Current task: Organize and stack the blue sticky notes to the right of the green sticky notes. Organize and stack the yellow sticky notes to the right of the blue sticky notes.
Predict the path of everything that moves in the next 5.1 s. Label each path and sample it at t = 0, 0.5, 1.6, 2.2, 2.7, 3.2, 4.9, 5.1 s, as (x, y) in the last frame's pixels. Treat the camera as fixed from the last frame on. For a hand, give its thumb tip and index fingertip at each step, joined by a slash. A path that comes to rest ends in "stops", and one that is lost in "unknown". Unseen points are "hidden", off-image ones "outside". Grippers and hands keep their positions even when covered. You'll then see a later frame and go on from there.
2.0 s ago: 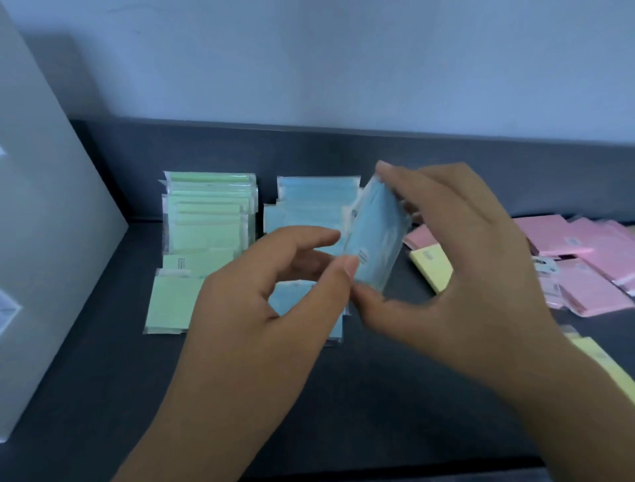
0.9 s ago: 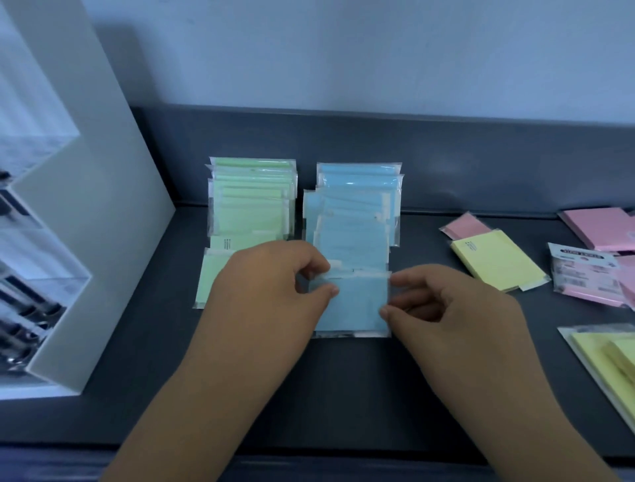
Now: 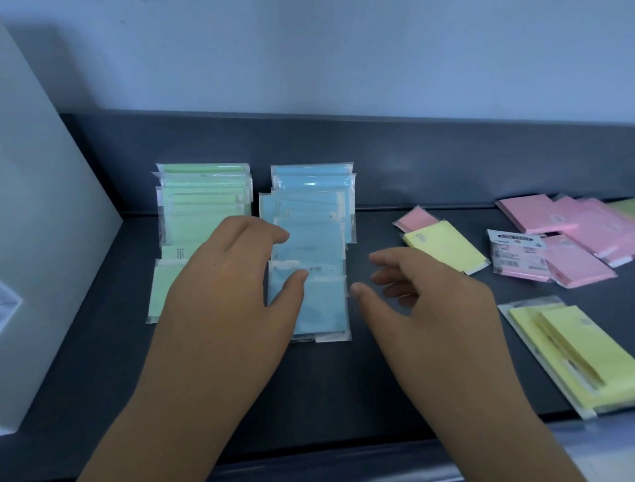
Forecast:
square yellow sticky note pack: (444, 247) (444, 247) (476, 190) (400, 185) (384, 189) (403, 192) (453, 193) (453, 193)
left hand: (298, 276)/(290, 242) (415, 284)/(404, 256) (555, 203)/(497, 160) (408, 181)/(406, 144) (389, 193)/(379, 164) (396, 193)/(388, 160) outside outside
right hand: (354, 287)/(367, 259) (472, 300)/(473, 275) (572, 192)/(561, 210) (447, 175)/(441, 177) (417, 171)/(407, 170) (442, 175)/(427, 172) outside outside

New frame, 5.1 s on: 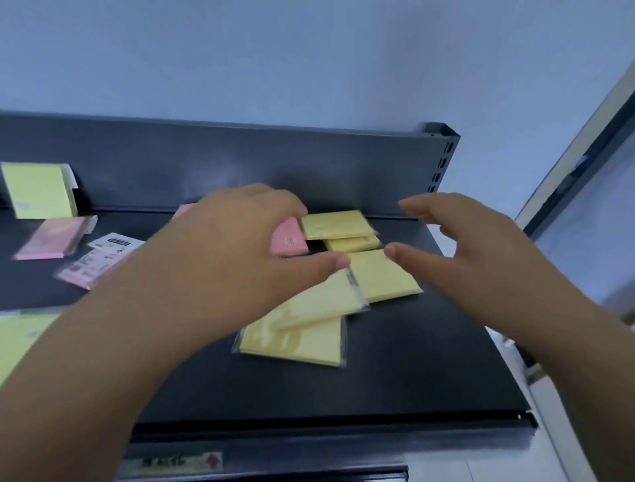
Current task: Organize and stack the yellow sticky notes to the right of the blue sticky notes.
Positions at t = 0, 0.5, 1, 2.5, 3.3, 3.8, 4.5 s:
square yellow sticky note pack: (39, 190) (39, 190) (39, 190) hidden (49, 192) (60, 196) (57, 197)
wide yellow sticky note pack: (335, 225) (343, 223) (348, 209) outside outside (15, 128) (40, 166)
left hand: (353, 256)/(321, 215) (332, 234)/(313, 223) (309, 213)/(312, 219) outside outside/(5, 159) (10, 202)/(7, 162) outside
right hand: (390, 243)/(395, 197) (369, 241)/(369, 223) (376, 204)/(368, 202) (35, 176)/(25, 171) (8, 110)/outside (41, 114)/(39, 104) (51, 162)/(40, 155)

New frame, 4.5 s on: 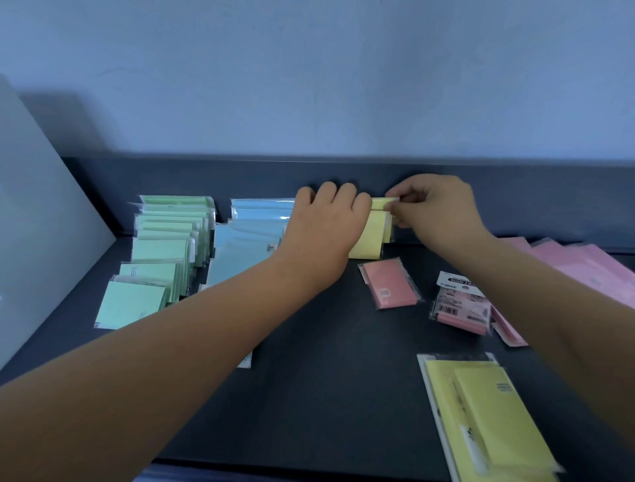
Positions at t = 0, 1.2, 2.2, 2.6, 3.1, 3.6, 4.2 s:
square yellow sticky note pack: (368, 235) (367, 234) (324, 228) stops
wide yellow sticky note pack: (380, 209) (387, 227) stops
left hand: (327, 244)/(347, 215) (330, 247)/(347, 216) (512, 245)/(449, 213) outside outside outside outside
right hand: (392, 205)/(388, 200) (398, 215)/(394, 213) (561, 255)/(568, 202) outside outside outside outside

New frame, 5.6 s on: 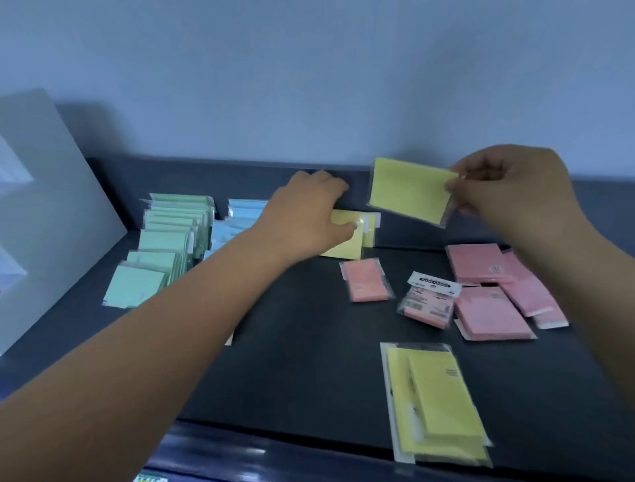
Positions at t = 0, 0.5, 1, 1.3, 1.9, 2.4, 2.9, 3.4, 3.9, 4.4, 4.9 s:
wide yellow sticky note pack: (411, 191) (382, 197) (365, 216) (361, 212) (358, 208) (358, 214) (358, 214) (352, 212) stops
left hand: (354, 224)/(344, 192) (331, 230)/(341, 208) (332, 232)/(323, 221) (321, 227)/(314, 220) (319, 213)/(317, 211) (316, 225)/(320, 212) (341, 217)/(320, 207) (344, 236)/(322, 228) (492, 290)/(442, 285) outside/(627, 340) outside
right hand: (451, 184)/(450, 176) (416, 192)/(411, 184) (382, 224)/(381, 216) (373, 220)/(378, 215) (373, 212)/(381, 214) (372, 219)/(380, 222) (380, 214)/(386, 228) (414, 257)/(429, 240) (580, 370)/(593, 323) outside outside

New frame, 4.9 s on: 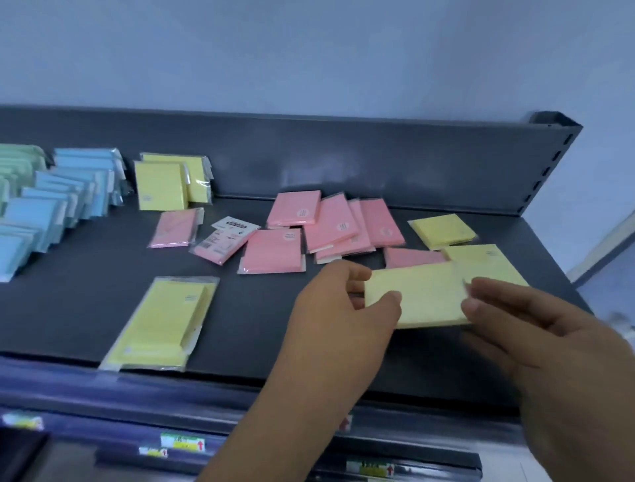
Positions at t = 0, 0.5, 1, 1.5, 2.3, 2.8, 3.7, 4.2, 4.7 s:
square yellow sticky note pack: (161, 186) (161, 186) (160, 186) (159, 187) (182, 191) (183, 192) (169, 187) (163, 188) (163, 188)
wide yellow sticky note pack: (417, 295) (319, 269) (154, 221) (158, 126) (183, 140) (185, 169) (140, 157) hidden hidden
left hand: (399, 286)/(382, 271) (252, 262)/(252, 241) (78, 210)/(74, 195) (99, 177)/(101, 185) (124, 185)/(122, 170) (129, 185)/(135, 164) (120, 184)/(119, 167) (87, 246)/(119, 224) (227, 264)/(234, 250)
right hand: (462, 311)/(470, 290) (344, 286)/(354, 242) (153, 211)/(140, 212) (163, 126)/(158, 111) (206, 139)/(200, 126) (196, 175)/(196, 167) (168, 146)/(179, 158) (316, 284)/(309, 277) (474, 339)/(478, 319)

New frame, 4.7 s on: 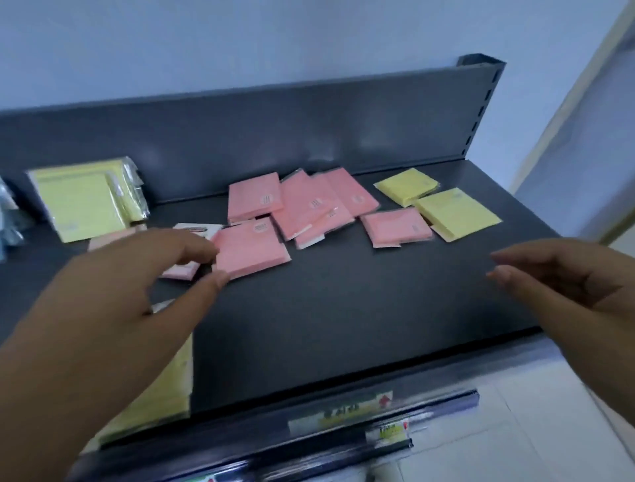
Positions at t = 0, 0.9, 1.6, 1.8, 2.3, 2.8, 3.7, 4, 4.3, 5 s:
square yellow sticky note pack: (82, 207) (82, 207) (82, 207) (82, 207) (82, 207) (100, 203) (69, 208) (64, 214) (59, 212) (70, 207)
wide yellow sticky note pack: (159, 403) (159, 403) (167, 373) (140, 398) (117, 245) (89, 68) (60, 134) (85, 183) (98, 180) (59, 186)
small stack of yellow sticky note packs: (171, 370) (171, 370) (99, 349) (75, 350) (84, 335) (80, 344) stops
left hand: (221, 271)/(218, 253) (169, 363)/(107, 352) (85, 376)/(65, 320) (54, 376)/(44, 332) (71, 355)/(56, 312) (77, 213)/(50, 164) (28, 204)/(33, 204) (18, 205)/(46, 198) (14, 202)/(30, 174) (36, 221)/(37, 173)
right hand: (498, 273)/(493, 254) (392, 316)/(367, 301) (110, 394)/(169, 334) (125, 390)/(143, 356) unknown

